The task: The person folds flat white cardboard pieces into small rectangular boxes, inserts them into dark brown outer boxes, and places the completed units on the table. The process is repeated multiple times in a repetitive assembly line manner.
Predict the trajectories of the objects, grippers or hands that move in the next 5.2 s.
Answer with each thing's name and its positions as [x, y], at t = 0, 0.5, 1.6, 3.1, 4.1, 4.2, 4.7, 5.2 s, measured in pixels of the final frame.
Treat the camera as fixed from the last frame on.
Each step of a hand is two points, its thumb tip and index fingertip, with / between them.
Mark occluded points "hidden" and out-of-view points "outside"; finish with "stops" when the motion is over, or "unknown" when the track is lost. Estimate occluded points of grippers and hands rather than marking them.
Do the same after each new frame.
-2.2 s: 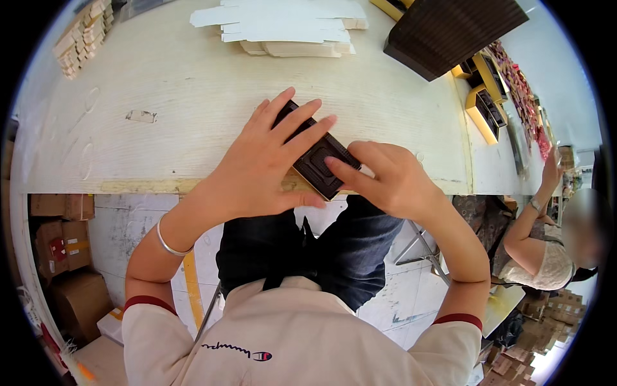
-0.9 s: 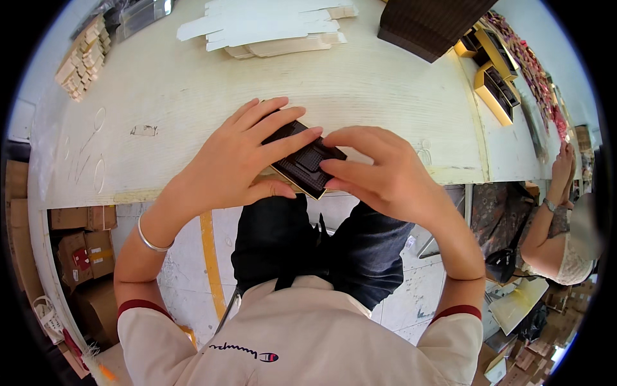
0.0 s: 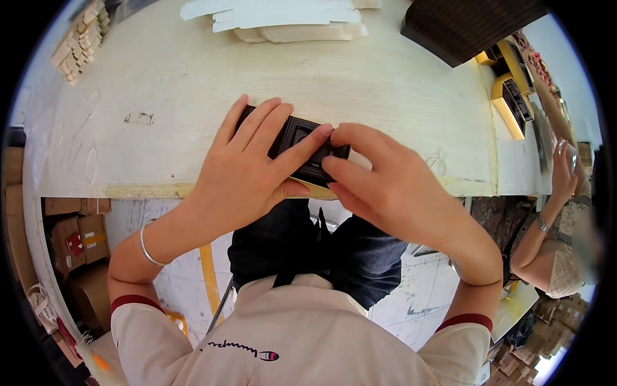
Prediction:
gold box with dark brown tray insert: [297, 147] [295, 153] [495, 124] [495, 83] stops
white and gold foldable cardboard box: hidden hidden hidden [294, 142] [301, 150] [291, 158] [290, 168] [291, 166]
left hand: [311, 192]/[313, 130] [297, 195]/[307, 146] unknown
right hand: [343, 183]/[342, 170] [349, 190]/[341, 169] [503, 156]/[517, 134] [339, 200]/[335, 180] [292, 188]/[281, 152] [283, 219]/[267, 168] [328, 203]/[328, 185] [323, 204]/[311, 190]

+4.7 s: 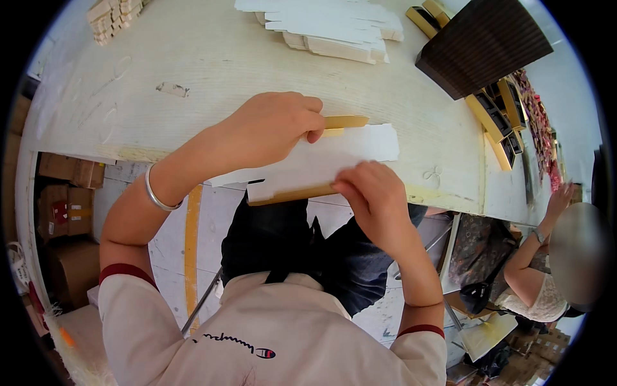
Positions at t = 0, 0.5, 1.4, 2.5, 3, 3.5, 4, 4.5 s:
white and gold foldable cardboard box: [308, 162] [310, 160] [320, 155] [331, 127] [327, 123] [328, 125] [310, 135] [311, 148]
left hand: [302, 133]/[304, 136] [299, 169]/[300, 152] [275, 205]/[302, 169] [322, 178]/[326, 139] [320, 157]/[321, 123] [306, 183]/[303, 170] [285, 177]/[295, 150] [281, 201]/[289, 177]
right hand: [337, 199]/[340, 182] [332, 199]/[325, 183] [324, 205]/[333, 178] [337, 175]/[345, 157] [330, 168]/[337, 139] [320, 186]/[323, 173] [322, 201]/[330, 194] [333, 197]/[328, 179]

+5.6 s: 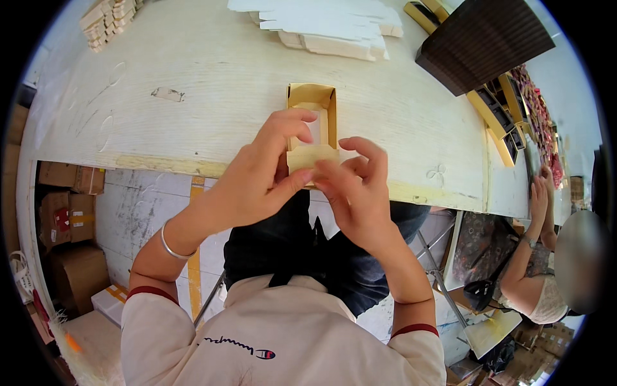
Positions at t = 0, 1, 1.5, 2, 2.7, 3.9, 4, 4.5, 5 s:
white and gold foldable cardboard box: [312, 130] [307, 141] [341, 138] [323, 129] [321, 130] [313, 120] [311, 122] [315, 125] [330, 125]
left hand: [308, 172]/[306, 143] [289, 75]/[294, 75] [298, 168]/[311, 118] [317, 166]/[315, 151] [311, 183]/[312, 133] [297, 170]/[289, 163] [295, 171]/[289, 165] [302, 175]/[300, 166] [321, 187]/[316, 162]
right hand: [317, 185]/[324, 160] [319, 200]/[328, 189] [368, 165]/[359, 148] [329, 196]/[332, 153] [326, 186]/[323, 151] [317, 174]/[322, 164] [318, 173]/[320, 165] [325, 176]/[327, 172] [514, 59]/[529, 40]

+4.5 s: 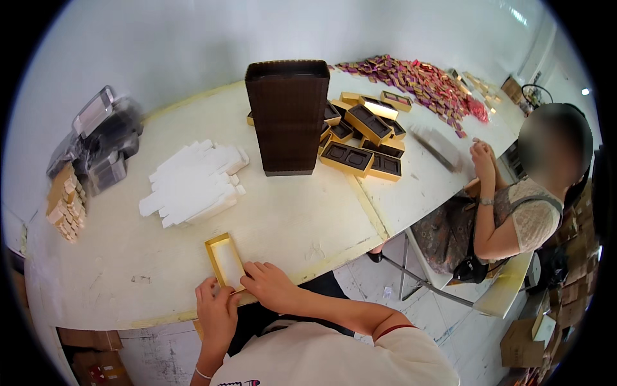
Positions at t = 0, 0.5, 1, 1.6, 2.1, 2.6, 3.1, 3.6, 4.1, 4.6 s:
white and gold foldable cardboard box: [226, 262] [233, 259] [241, 255] [249, 255] [256, 259] [260, 260] [251, 263] [245, 265] [240, 267] [319, 218]
dark brown plastic tray insert: hidden hidden [289, 65] [284, 248] [254, 251] [260, 257] [250, 261] [243, 263] [239, 264] [319, 215]
left hand: [236, 295]/[231, 290] [249, 297]/[236, 285] [243, 287]/[218, 262] [238, 271]/[235, 226] [245, 277]/[234, 231] [247, 279]/[243, 241] [264, 291]/[246, 237] [251, 289]/[254, 249] [255, 288]/[242, 247] [208, 268]/[198, 248]
right hand: [251, 288]/[249, 285] [295, 139]/[292, 112] [317, 78]/[315, 72] [291, 234]/[291, 238] [258, 244]/[259, 236] [271, 250]/[264, 231] [279, 277]/[263, 266] [278, 274]/[260, 267] [251, 294]/[247, 264] [336, 237]/[331, 216]

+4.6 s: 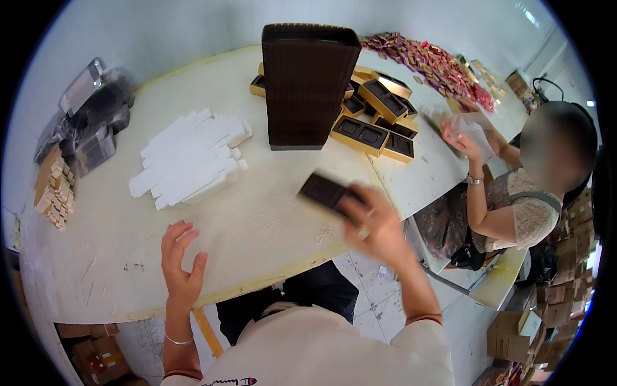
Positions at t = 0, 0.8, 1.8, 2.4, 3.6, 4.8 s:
white and gold foldable cardboard box: [190, 156] [186, 159] [162, 157] [240, 240] [242, 283] [238, 269]
left hand: [210, 255]/[198, 232] [200, 198]/[190, 176] [143, 180]/[143, 174] [238, 262]/[238, 255] [229, 278]/[226, 272] [247, 283]/[235, 274]
right hand: [349, 221]/[347, 199] [474, 275]/[487, 245] [460, 170]/[476, 140] [270, 261]/[266, 253] [281, 284]/[263, 266] [266, 272]/[259, 270]

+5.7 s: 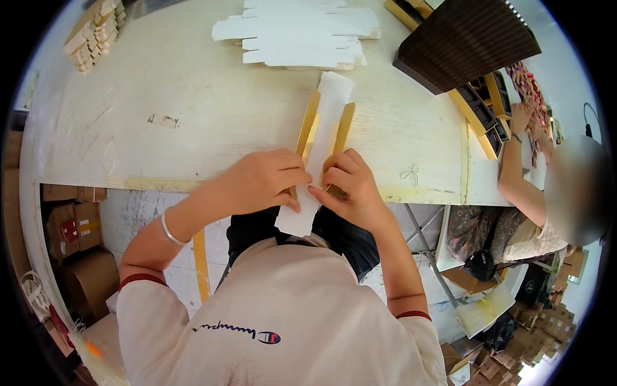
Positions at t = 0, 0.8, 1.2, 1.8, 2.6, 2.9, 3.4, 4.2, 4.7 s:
white and gold foldable cardboard box: [320, 150] [323, 139] [325, 135] [316, 152] [303, 161] [301, 156] [294, 153] [297, 144] [295, 145]
left hand: [296, 198]/[305, 179] [311, 191]/[314, 172] [310, 182]/[310, 167] [283, 179]/[286, 164] [287, 200]/[290, 182] [297, 195]/[308, 175] [298, 201]/[300, 189] [293, 207]/[295, 183] [285, 192]/[296, 165]
right hand: [313, 193]/[327, 186] [321, 192]/[324, 177] [320, 187]/[323, 169] [354, 173]/[351, 155] [324, 198]/[320, 189] [318, 198]/[315, 187] [332, 213]/[314, 185] [318, 190]/[316, 172] [307, 196]/[305, 175]

